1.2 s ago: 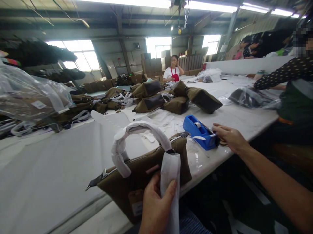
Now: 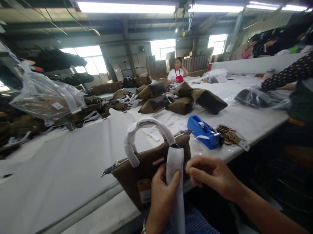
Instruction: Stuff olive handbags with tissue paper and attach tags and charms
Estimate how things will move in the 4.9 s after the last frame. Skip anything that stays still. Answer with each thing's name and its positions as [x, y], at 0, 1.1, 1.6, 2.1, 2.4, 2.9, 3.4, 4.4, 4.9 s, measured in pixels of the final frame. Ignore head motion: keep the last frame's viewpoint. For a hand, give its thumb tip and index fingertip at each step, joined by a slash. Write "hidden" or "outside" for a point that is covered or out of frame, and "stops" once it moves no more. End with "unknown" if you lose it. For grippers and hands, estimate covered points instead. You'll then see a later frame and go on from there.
left hand: [181, 170]/[177, 163] [181, 170]/[176, 164] [181, 171]/[176, 165] [180, 172]/[176, 165] [180, 172]/[177, 164] [180, 171]/[176, 164] [180, 171]/[175, 163] [181, 164]/[177, 160] [182, 165]/[176, 163]

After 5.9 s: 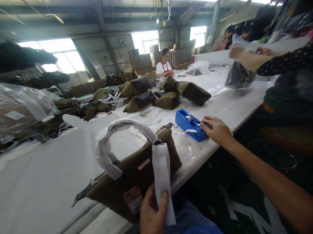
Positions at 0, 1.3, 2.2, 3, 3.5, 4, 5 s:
olive handbag with wrapped handles and hang tag: [134, 175] [135, 174] [136, 175] [134, 177] [135, 180] [155, 64] [162, 95]
left hand: [168, 190]/[163, 185] [166, 189]/[162, 184] [166, 194]/[164, 184] [166, 198]/[157, 176] unknown
right hand: [201, 125]/[199, 124] [200, 143]/[201, 144] [167, 182]/[175, 184] [164, 187]/[161, 173] [171, 166]/[172, 148] [181, 72]/[185, 65] [106, 123]/[104, 126]

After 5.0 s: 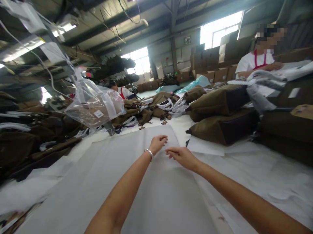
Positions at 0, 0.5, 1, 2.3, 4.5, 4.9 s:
left hand: [169, 137]/[169, 138] [163, 112]/[162, 108] [169, 110]/[166, 109] unknown
right hand: [169, 153]/[164, 154] [166, 145]/[162, 148] [166, 147]/[161, 150] unknown

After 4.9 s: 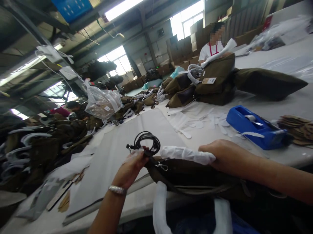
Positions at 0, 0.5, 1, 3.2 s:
coiled dark shoulder strap with metal clips: [146, 143] [161, 154] stops
left hand: [145, 151]/[148, 150] [180, 190]/[180, 177] [170, 172]/[175, 176] [197, 203]/[194, 197]
right hand: [209, 156]/[207, 161] [201, 158]/[207, 165] [206, 157]/[207, 163] unknown

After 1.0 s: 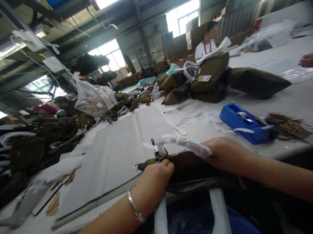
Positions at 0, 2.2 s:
left hand: [167, 169]/[172, 173] [195, 198]/[191, 193]

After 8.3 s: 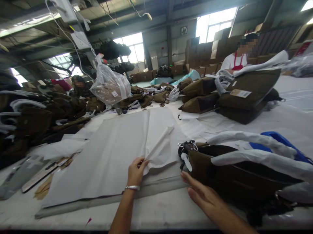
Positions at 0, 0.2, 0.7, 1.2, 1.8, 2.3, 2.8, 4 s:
white tissue paper sheet: [122, 153] [122, 157] [134, 177] [141, 175] [131, 166] [124, 164] [130, 161] [148, 183]
white tissue paper sheet: hidden hidden hidden [83, 173] [83, 173] [152, 143] [155, 165] [132, 164]
left hand: [147, 161]/[149, 161] [144, 188]/[144, 189] [91, 168]/[89, 164] [102, 163]/[100, 164] [127, 168]/[126, 164] [116, 164]/[114, 160] [132, 154]/[131, 152] [157, 185]/[159, 172]
right hand: [187, 189]/[181, 173] [176, 161]/[170, 157] [170, 176]/[172, 170] [170, 167]/[171, 163] [151, 170]/[151, 160] [156, 158]/[157, 153] [147, 213]/[141, 219] unknown

